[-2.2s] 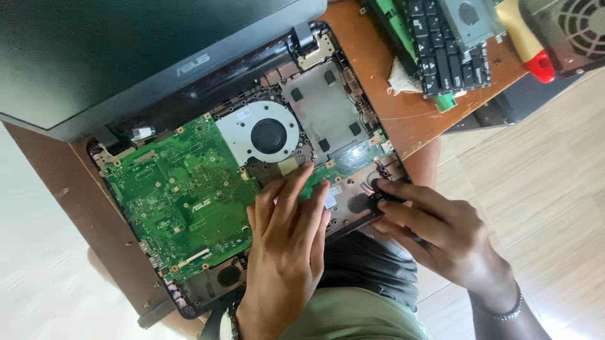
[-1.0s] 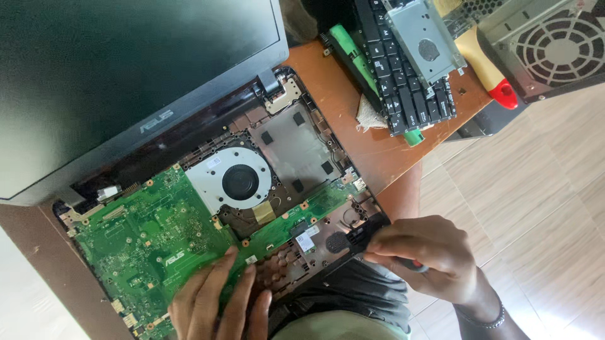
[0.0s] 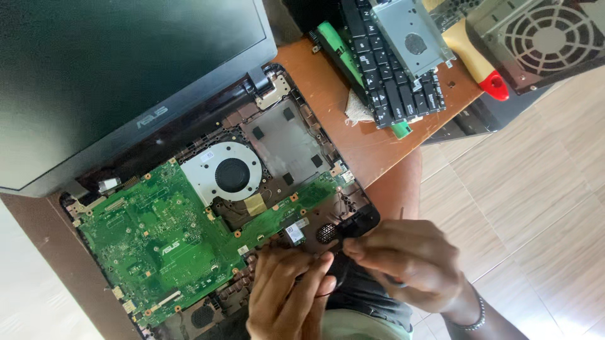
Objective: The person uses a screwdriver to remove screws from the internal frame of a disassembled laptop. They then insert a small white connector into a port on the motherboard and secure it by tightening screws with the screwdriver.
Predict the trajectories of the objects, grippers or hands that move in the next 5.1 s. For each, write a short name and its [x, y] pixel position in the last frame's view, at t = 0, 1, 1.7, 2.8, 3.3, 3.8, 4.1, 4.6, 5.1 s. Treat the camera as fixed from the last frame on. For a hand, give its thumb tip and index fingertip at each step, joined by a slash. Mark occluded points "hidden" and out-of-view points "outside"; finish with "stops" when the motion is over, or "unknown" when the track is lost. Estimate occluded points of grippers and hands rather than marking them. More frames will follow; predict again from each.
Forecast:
screwdriver with dark handle and orange cap: [395, 279] [356, 278] [351, 294] [358, 296] [356, 296] [344, 286] [333, 276] stops
thin black antenna cable: [338, 251] [305, 259] [303, 276] [308, 275] [307, 276] [302, 266] [297, 245] stops
left hand: [332, 279]/[329, 257] [285, 277]/[283, 266] [297, 283]/[291, 273] [297, 281]/[295, 272] [295, 280]/[291, 269] [294, 272]/[289, 264] [276, 271]/[283, 251] [274, 271]/[283, 248] [278, 267]/[286, 242]
right hand: [361, 262]/[359, 253] [334, 270]/[326, 258] [310, 287]/[313, 273] [315, 280]/[316, 272] [315, 283]/[310, 270] [312, 268]/[311, 263] [309, 254]/[307, 247] [303, 252]/[302, 245] [304, 251]/[304, 248]

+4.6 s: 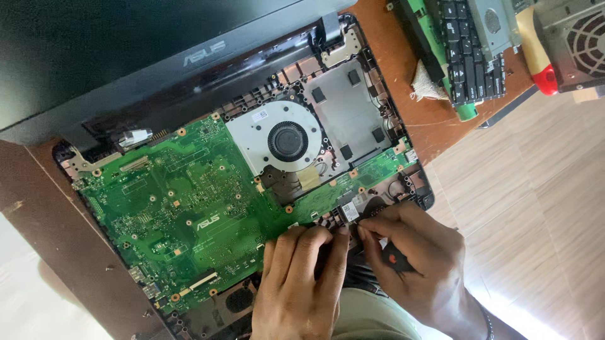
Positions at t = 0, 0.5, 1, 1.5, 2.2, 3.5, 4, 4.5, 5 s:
screwdriver with dark handle and orange cap: [397, 257] [397, 253] [405, 238] [404, 239] [402, 242] [401, 271] [403, 267] [430, 270] [414, 273]
thin black antenna cable: [355, 225] [356, 225] [356, 224] [357, 225] [361, 222] [360, 227] [363, 224] [373, 232] [367, 228]
left hand: [341, 251]/[345, 227] [342, 247]/[348, 220] [340, 244]/[346, 223] [338, 249]/[345, 224] [349, 252]/[352, 223] [343, 268]/[348, 227] [353, 259]/[350, 220] [339, 264]/[348, 232] [322, 293]/[328, 283]
right hand: [364, 232]/[362, 224] [364, 230]/[363, 227] [361, 223]/[364, 234] [362, 224]/[362, 233] [364, 228]/[364, 227] [374, 241]/[372, 233] [378, 237]/[373, 227] [398, 237]/[399, 229] [366, 334]/[362, 321]

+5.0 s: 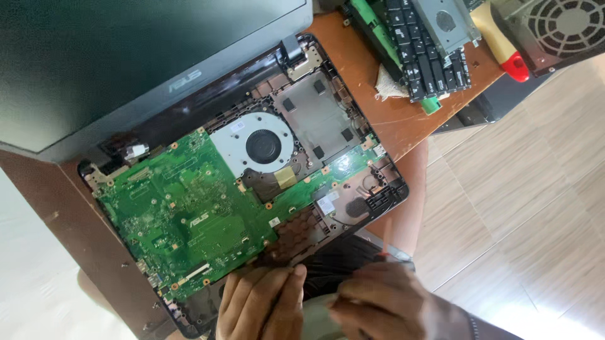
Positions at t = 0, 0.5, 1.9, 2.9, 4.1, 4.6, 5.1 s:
screwdriver with dark handle and orange cap: [384, 260] [365, 318] [424, 240] [430, 228] [410, 239] [403, 232] [391, 278]
thin black antenna cable: [344, 222] [344, 222] [374, 205] [366, 218] [350, 228] [337, 243] [338, 243]
left hand: [296, 279]/[303, 271] [284, 329]/[295, 319] [369, 208]/[358, 215] [341, 211]/[332, 215] [322, 239]/[319, 237] [333, 261]/[335, 253] [330, 250]/[327, 240]
right hand: [337, 316]/[337, 306] [330, 300]/[333, 295] [391, 219]/[393, 202] [401, 210]/[394, 189] [373, 220]/[373, 189] [348, 262]/[341, 248] [346, 251]/[346, 244]

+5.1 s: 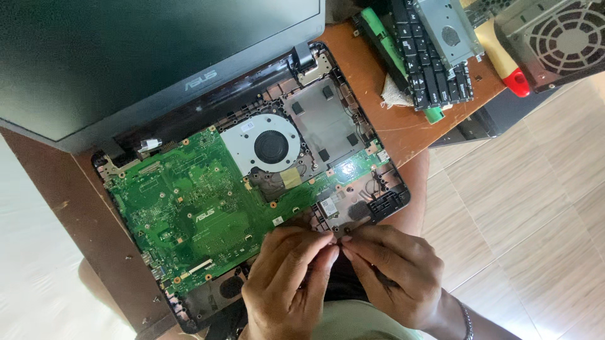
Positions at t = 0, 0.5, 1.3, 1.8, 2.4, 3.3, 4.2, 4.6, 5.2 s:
screwdriver with dark handle and orange cap: [389, 277] [411, 223] [419, 223] [422, 223] [425, 227] [426, 247] [423, 254] [422, 256] [421, 248]
thin black antenna cable: [339, 242] [342, 231] [341, 219] [342, 219] [346, 221] [383, 219] [376, 218] [368, 222] [366, 222]
left hand: [331, 247]/[329, 236] [327, 239]/[325, 230] [321, 234]/[328, 217] [330, 234]/[334, 213] [327, 234]/[333, 212] [377, 231]/[368, 222] [375, 225]/[364, 235] [372, 231]/[360, 239] [352, 219]/[348, 234]
right hand: [347, 249]/[346, 242] [354, 241]/[355, 234] [351, 235]/[352, 226] [352, 235]/[349, 223] [354, 236]/[354, 227] [399, 219]/[399, 210] [387, 227]/[383, 211] [385, 229]/[378, 210] [388, 223]/[387, 205]

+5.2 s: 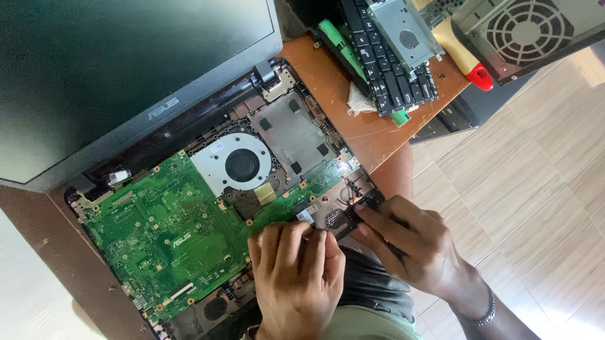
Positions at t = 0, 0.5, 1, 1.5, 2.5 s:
screwdriver with dark handle and orange cap: [397, 251] [398, 251] [398, 253] [461, 213] [443, 188]
thin black antenna cable: [340, 231] [343, 229] [343, 225] [348, 221] [335, 235]
left hand: [324, 230]/[322, 245] [318, 230]/[317, 241] [330, 233]/[329, 220] [328, 240]/[339, 215] [337, 249]/[320, 248]
right hand: [364, 230]/[361, 211] [365, 228]/[360, 209] [357, 232]/[351, 206] [357, 223]/[347, 193] [346, 233]/[347, 212]

